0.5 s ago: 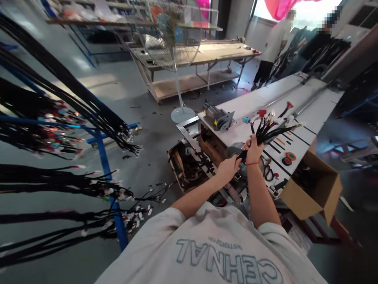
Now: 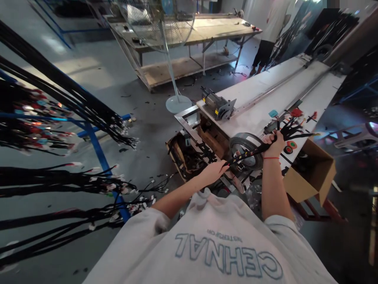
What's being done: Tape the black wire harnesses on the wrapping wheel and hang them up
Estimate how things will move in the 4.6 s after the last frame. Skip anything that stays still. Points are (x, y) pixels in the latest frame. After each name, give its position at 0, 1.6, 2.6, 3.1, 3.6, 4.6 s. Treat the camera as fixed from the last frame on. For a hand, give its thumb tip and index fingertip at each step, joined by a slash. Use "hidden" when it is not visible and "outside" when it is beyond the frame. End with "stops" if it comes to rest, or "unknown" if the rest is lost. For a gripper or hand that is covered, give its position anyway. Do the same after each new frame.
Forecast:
black wire harness with connectors: (248, 155) (230, 178) (232, 166) (242, 153) (234, 156) (230, 153)
left hand: (229, 167)/(227, 169) (241, 164)/(237, 171) (227, 172)/(224, 179) (238, 151)/(239, 150) (239, 146)/(235, 151) (232, 150)/(231, 157)
right hand: (277, 129)/(275, 133) (220, 186)/(218, 191) (244, 149)/(243, 150) (264, 144)/(259, 150) (238, 162)/(235, 156) (237, 155)/(238, 156)

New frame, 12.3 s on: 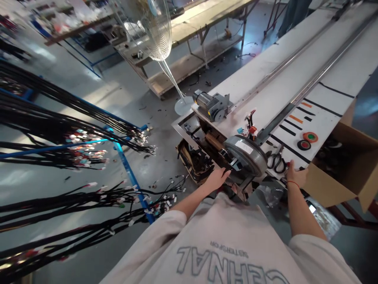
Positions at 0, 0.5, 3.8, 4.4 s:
black wire harness with connectors: (229, 166) (224, 174) (234, 159) (227, 173)
left hand: (229, 172)/(226, 177) (216, 180)/(215, 188) (232, 164)/(230, 169) (223, 180)/(224, 180)
right hand: (289, 162)/(303, 169) (290, 162)/(303, 168) (267, 155)/(263, 154) (230, 189)/(231, 193)

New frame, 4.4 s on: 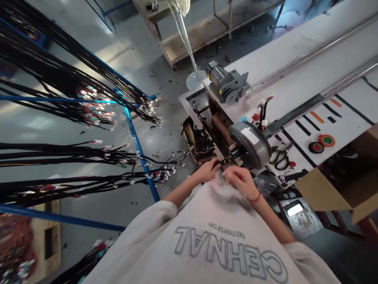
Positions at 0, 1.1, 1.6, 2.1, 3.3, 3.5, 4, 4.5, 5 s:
black wire harness with connectors: (227, 159) (232, 150) (227, 160) (224, 161) (249, 133) stops
nearly empty tape roll: hidden (230, 164) (230, 169) (200, 163) hidden hidden hidden hidden hidden
full black tape roll: hidden hidden hidden hidden hidden hidden hidden (320, 173) (238, 176)
left hand: (221, 165)/(222, 165) (237, 151)/(227, 163) (233, 158)/(236, 167) (204, 171)/(208, 168) (262, 139)/(270, 126) unknown
right hand: (226, 176)/(225, 179) (238, 169)/(238, 183) (273, 215)/(258, 229) (230, 200)/(220, 196) (344, 197)/(338, 193) (342, 191)/(336, 189) unknown

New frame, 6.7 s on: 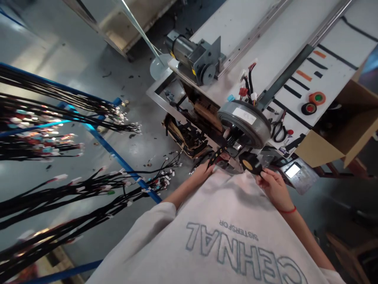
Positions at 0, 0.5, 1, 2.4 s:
black wire harness with connectors: (221, 151) (220, 132) hidden (236, 148)
full black tape roll: (250, 163) (244, 155) (244, 153) (246, 152)
left hand: (215, 165)/(214, 162) (220, 135)/(219, 137) unknown
right hand: (260, 173)/(261, 182) (239, 161)/(240, 168) (240, 153)/(241, 159) (245, 152)/(243, 152)

